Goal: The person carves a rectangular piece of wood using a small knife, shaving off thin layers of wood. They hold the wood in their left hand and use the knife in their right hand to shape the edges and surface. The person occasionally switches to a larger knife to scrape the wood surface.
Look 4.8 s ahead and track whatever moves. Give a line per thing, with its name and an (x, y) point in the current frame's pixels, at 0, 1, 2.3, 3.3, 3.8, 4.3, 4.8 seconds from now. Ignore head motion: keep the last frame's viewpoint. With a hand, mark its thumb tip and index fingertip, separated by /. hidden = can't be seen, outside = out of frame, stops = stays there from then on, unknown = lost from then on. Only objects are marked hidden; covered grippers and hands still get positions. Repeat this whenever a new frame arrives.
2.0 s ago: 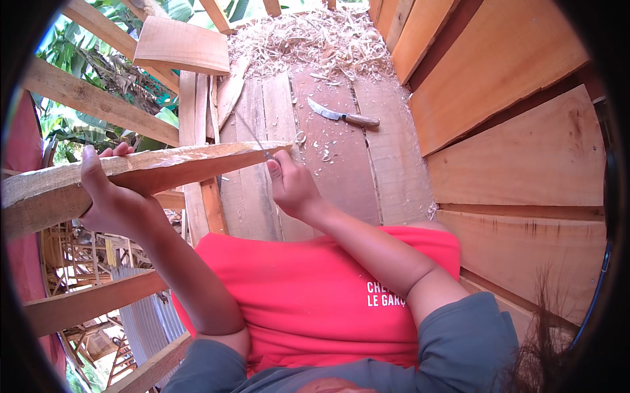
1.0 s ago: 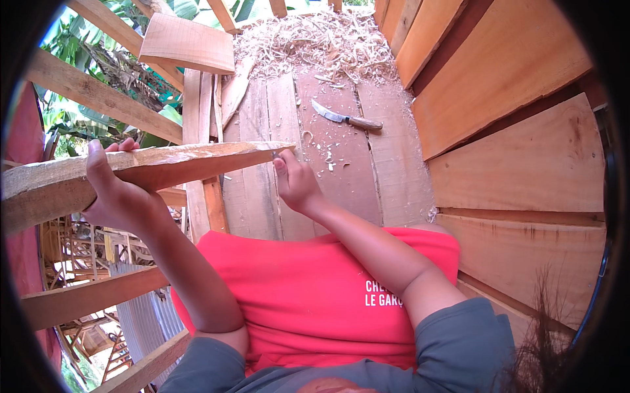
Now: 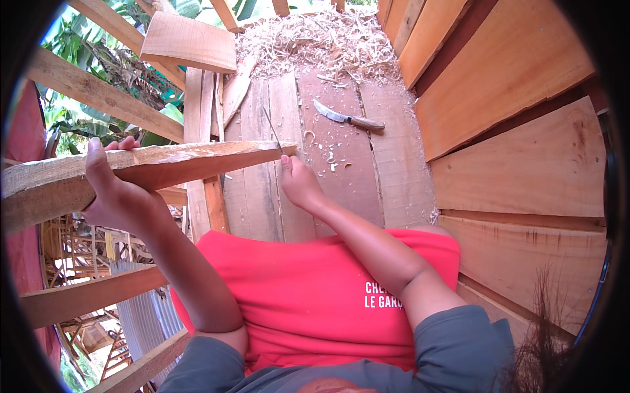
long tapered wooden plank: (151, 167) (156, 165) (156, 168) (161, 167) (168, 184) (164, 180) (159, 172)
thin straight-bladed carving knife: (277, 140) (267, 138) (285, 145) (294, 146) (289, 155) (281, 158) (273, 153)
left hand: (96, 143)/(98, 148) (102, 140)/(104, 144) (100, 141)/(99, 144) (104, 152)/(97, 148) (107, 227)/(90, 182) (94, 207)/(85, 172) (88, 174)/(89, 165)
right hand: (280, 159)/(286, 168) (278, 157)/(283, 163) (293, 156)/(302, 164) (298, 151)/(302, 162) (290, 164)/(298, 176) (288, 163)/(295, 175) (281, 160)/(287, 173)

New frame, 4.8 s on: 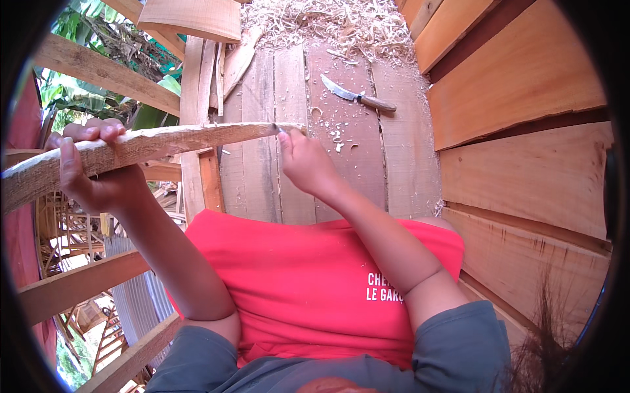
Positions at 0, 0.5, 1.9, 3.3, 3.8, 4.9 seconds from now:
long tapered wooden plank: (148, 145) (151, 140) (148, 145) (142, 140) (141, 144) (135, 140)
thin straight-bladed carving knife: (276, 128) (263, 116) (253, 116) (291, 126) (261, 116) (241, 116)
left hand: (68, 152)/(71, 141) (71, 125)/(82, 126) (79, 116)/(78, 128) (75, 110)/(76, 126) (78, 112)/(73, 141) (78, 113)/(66, 126)
right hand: (284, 136)/(290, 149) (284, 132)/(290, 148) (275, 137)/(285, 142) (293, 132)/(298, 139) (272, 136)/(281, 145) (256, 141)/(265, 150)

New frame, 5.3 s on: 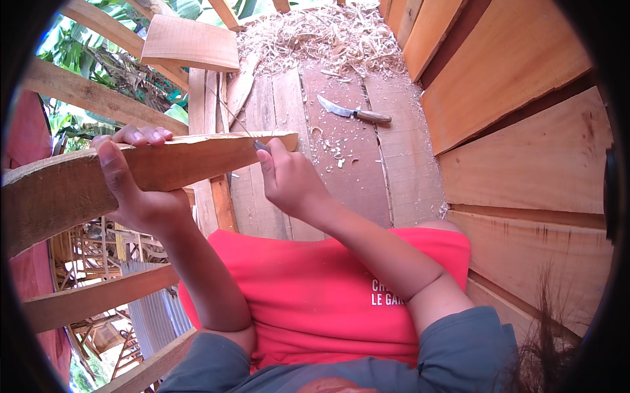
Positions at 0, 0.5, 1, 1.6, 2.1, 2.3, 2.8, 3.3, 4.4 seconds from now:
thin straight-bladed carving knife: (246, 133) (246, 136) (260, 137) (264, 131) (262, 131) (269, 128) (269, 130) (275, 130) (266, 135)
left hand: (109, 146)/(115, 138) (105, 138)/(109, 146) (112, 140)/(117, 144) (114, 137)/(116, 143) (112, 139)/(117, 140) (117, 137)/(122, 137) (115, 131)/(116, 136) (101, 148)/(114, 131) (99, 164)/(109, 143)
right hand: (261, 156)/(272, 164) (263, 157)/(274, 166) (268, 152)/(279, 162) (275, 151)/(285, 159) (273, 153)/(284, 159) (279, 151)/(290, 156) (281, 152)/(291, 156) (287, 149)/(295, 157) (279, 152)/(289, 157)

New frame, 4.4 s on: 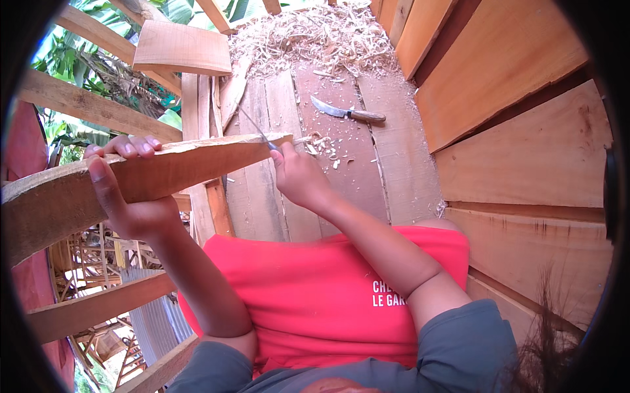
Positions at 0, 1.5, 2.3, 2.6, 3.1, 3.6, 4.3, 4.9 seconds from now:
thin straight-bladed carving knife: (263, 136) (275, 140) (278, 134) (276, 137) (245, 139) (238, 129) (256, 130) (289, 129)
left hand: (91, 171)/(102, 148) (92, 172)/(99, 150) (90, 164)/(101, 140) (90, 172)/(99, 147) (87, 162)/(100, 146) (95, 170)/(104, 146) (93, 167)/(103, 144) (102, 170)/(110, 137)
right hand: (277, 153)/(286, 158) (278, 151)/(286, 160) (285, 150)/(292, 157) (283, 147)/(289, 156) (261, 163)/(271, 167) (256, 152)/(265, 163) (273, 149)/(281, 159) (284, 146)/(292, 156)

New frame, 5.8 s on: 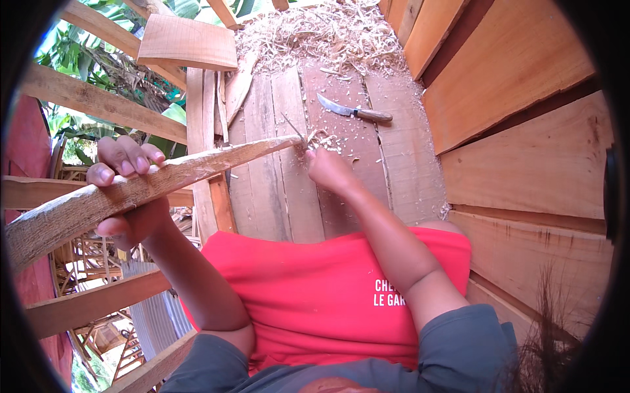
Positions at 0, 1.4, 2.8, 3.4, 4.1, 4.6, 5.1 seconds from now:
long tapered wooden plank: (160, 180) (167, 175) (171, 170) (164, 163) (161, 164) (159, 163) (153, 164)
thin straight-bladed carving knife: (300, 136) (270, 149) (273, 143) (290, 135) (283, 138) (299, 134) (263, 134)
left hand: (95, 240)/(94, 148) (88, 255)/(103, 173) (71, 232)/(105, 163) (69, 213)/(100, 166) (70, 213)/(102, 168) (73, 213)/(103, 169) (78, 183)/(91, 169)
right hand: (305, 151)/(313, 160) (278, 156)/(289, 176) (280, 148)/(286, 170) (287, 144)/(291, 167) (277, 146)/(282, 170) (292, 145)/(295, 165) (277, 147)/(285, 167)

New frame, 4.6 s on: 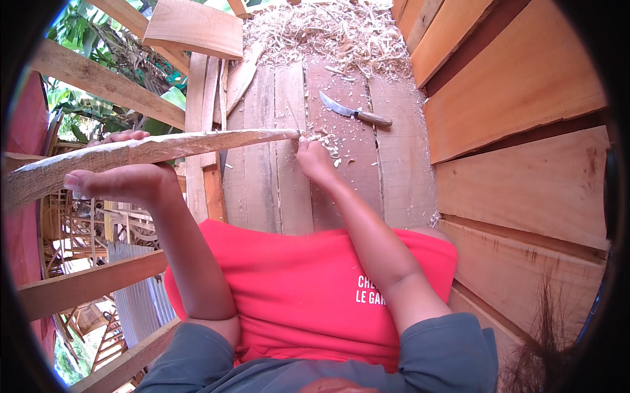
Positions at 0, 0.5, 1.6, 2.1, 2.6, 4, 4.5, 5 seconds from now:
long tapered wooden plank: (157, 148) (150, 148) (143, 163) (143, 165) (145, 159) (149, 163) (150, 160) (151, 154)
thin straight-bladed carving knife: (298, 130) (262, 126) (273, 128) (299, 132) (285, 126) stops
left hand: (66, 194)/(100, 150) (73, 163)/(87, 149) (83, 153)/(98, 127) (90, 162)/(106, 129) (87, 156)/(103, 127) (90, 167)/(105, 131) (81, 158)/(97, 134) (76, 155)/(93, 132)
right hand: (290, 140)/(291, 160) (275, 141)/(281, 161) (298, 130)/(299, 156) (310, 126)/(310, 151) (302, 130)/(301, 154) (309, 129)/(308, 151) (304, 130)/(303, 153) (295, 137)/(298, 152)

